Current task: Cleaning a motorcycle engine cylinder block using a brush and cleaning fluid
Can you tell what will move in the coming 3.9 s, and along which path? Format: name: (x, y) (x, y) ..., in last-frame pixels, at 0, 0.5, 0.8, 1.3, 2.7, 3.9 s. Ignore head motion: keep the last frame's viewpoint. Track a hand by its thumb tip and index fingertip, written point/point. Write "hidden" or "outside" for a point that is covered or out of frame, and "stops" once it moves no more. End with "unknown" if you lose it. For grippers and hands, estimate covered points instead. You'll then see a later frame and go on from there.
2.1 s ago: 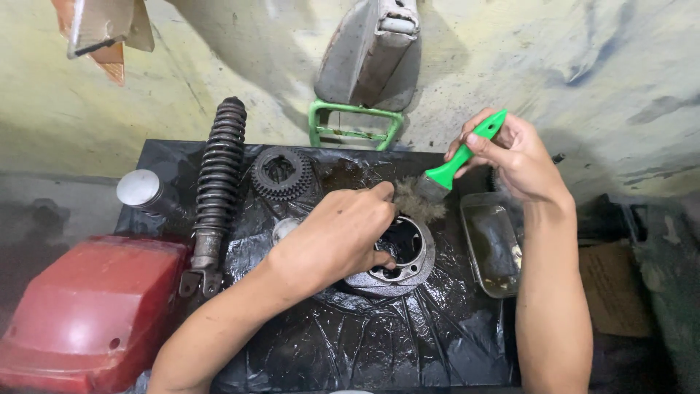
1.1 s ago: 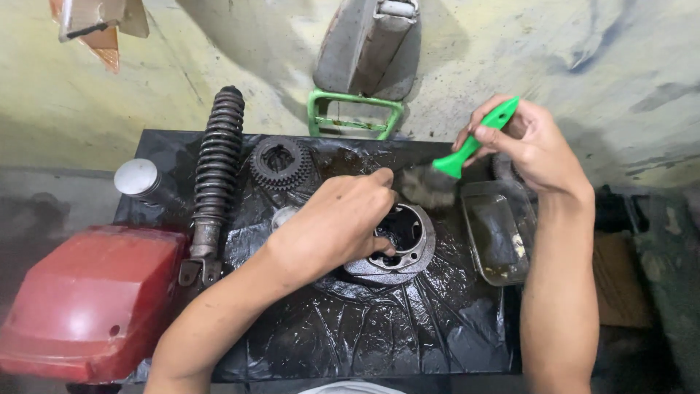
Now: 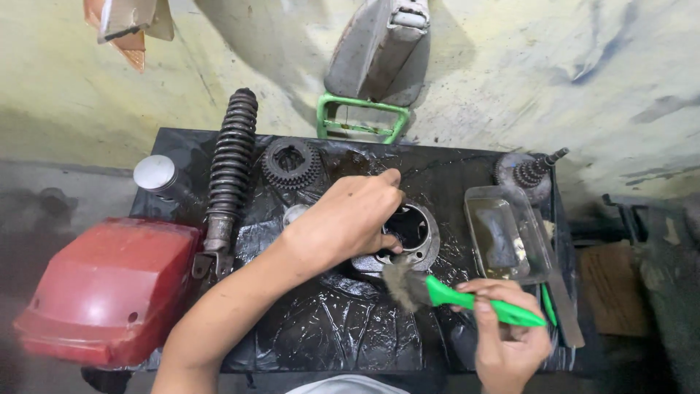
green-handled paintbrush: (457, 298) (473, 320) (458, 321) (478, 324) (431, 331) (494, 203)
left hand: (397, 257)/(380, 217) (396, 255)/(377, 213) (394, 256)/(384, 209) (397, 256)/(406, 207) (400, 255)/(427, 192) (398, 254)/(429, 184)
right hand: (485, 299)/(490, 297) (489, 332)/(491, 328) (475, 334)/(476, 330) (478, 343)/(479, 337) (438, 360)/(434, 356) (516, 195)/(507, 192)

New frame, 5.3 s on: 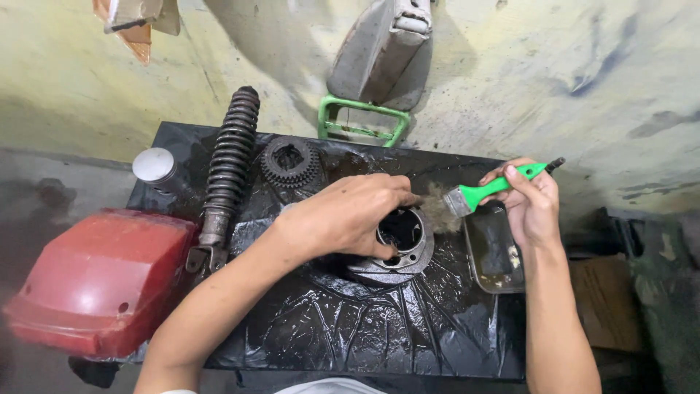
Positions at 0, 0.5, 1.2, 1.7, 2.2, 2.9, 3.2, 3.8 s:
green-handled paintbrush: (481, 193) (484, 192) (500, 187) (482, 211) (475, 205) (468, 210) (462, 223) (467, 224)
left hand: (392, 257)/(411, 204) (391, 266)/(394, 212) (384, 258)/(391, 206) (388, 251)/(396, 196) stops
right hand: (508, 168)/(503, 171) (513, 167)/(507, 170) (532, 163)/(525, 167) (512, 176)/(505, 179) (501, 176)/(493, 178) (491, 177)/(483, 181) (484, 186)/(476, 190) (487, 192)/(477, 194)

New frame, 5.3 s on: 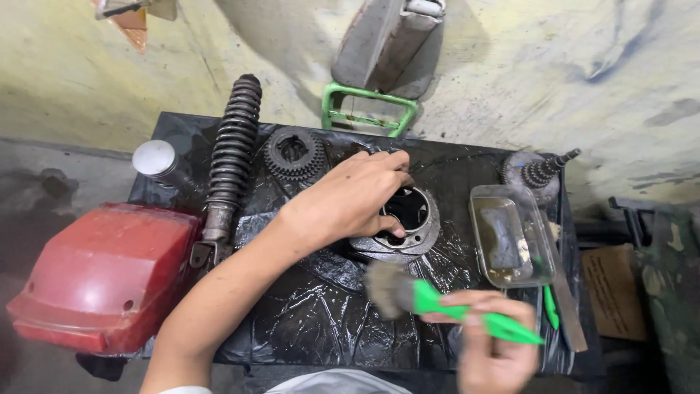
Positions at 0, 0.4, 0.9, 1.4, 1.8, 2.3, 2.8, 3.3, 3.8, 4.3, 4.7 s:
green-handled paintbrush: (451, 308) (449, 310) (446, 305) (421, 309) (410, 309) (424, 310) (461, 311) (445, 309) (411, 305) (450, 307) (449, 308)
right hand: (467, 311)/(475, 305) (446, 318)/(469, 319) (443, 316)/(468, 325) (416, 322)/(438, 328) (406, 326)/(427, 327) (428, 319)/(444, 323) (462, 314)/(477, 325) (445, 316)/(462, 322) (419, 317)/(432, 321) (454, 312)/(465, 320) (454, 309)/(464, 318)

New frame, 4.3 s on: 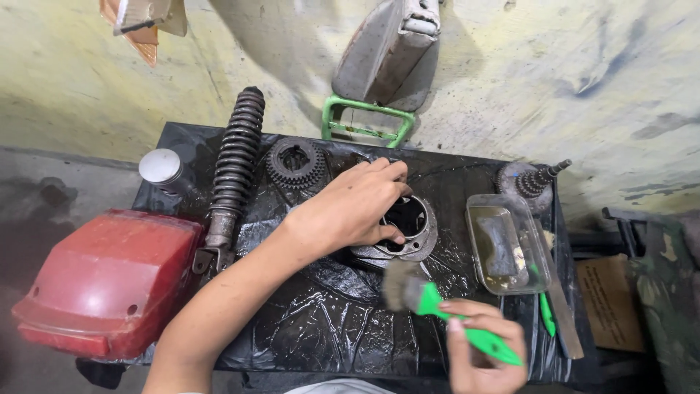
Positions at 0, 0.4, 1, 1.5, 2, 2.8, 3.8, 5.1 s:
green-handled paintbrush: (448, 312) (448, 313) (454, 316) (418, 312) (416, 312) (471, 311) (464, 294) (471, 270)
right hand: (453, 317)/(463, 325) (452, 315)/(463, 323) (449, 325)/(455, 328) (417, 323)/(417, 327) (423, 321)/(426, 325) (472, 313)/(489, 323) (482, 297)/(502, 304) (494, 273)/(521, 265)

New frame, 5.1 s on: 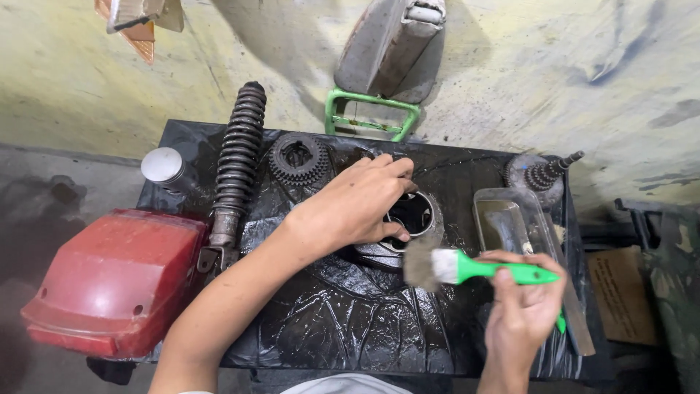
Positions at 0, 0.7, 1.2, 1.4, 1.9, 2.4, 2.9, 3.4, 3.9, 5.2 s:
green-handled paintbrush: (479, 269) (496, 245) (481, 253) (510, 264) (504, 265) (502, 284) (412, 299) (388, 309) (374, 270) (364, 271)
right hand: (502, 273)/(531, 265) (505, 256)/(520, 261) (485, 264)/(489, 271) (514, 273)/(514, 279) (506, 278)/(498, 282) (506, 300)/(503, 301) (425, 325)/(414, 325) (404, 343)/(383, 344) (392, 283)/(364, 282) (378, 290)/(350, 280)

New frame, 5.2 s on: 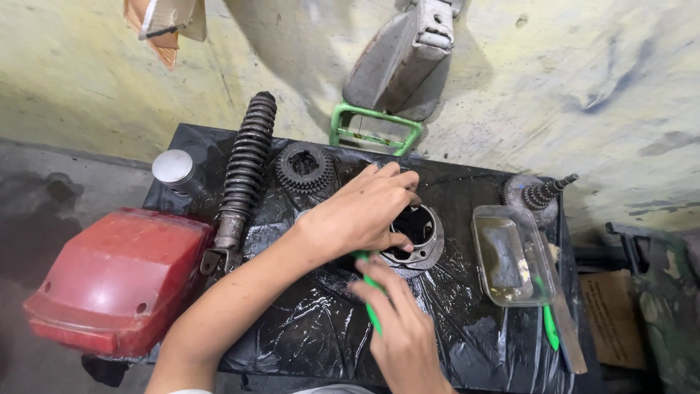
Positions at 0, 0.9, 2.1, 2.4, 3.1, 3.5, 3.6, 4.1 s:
green-handled paintbrush: (366, 277) (363, 277) (383, 304) (465, 308) (508, 304) (495, 290) (481, 293) (479, 278)
right hand: (380, 296)/(353, 285) (375, 309)/(346, 296) (412, 339)/(376, 348) (470, 327)/(461, 327) (527, 307)/(534, 303) (522, 291)/(544, 287) (510, 292)/(527, 282) (516, 272)/(531, 270)

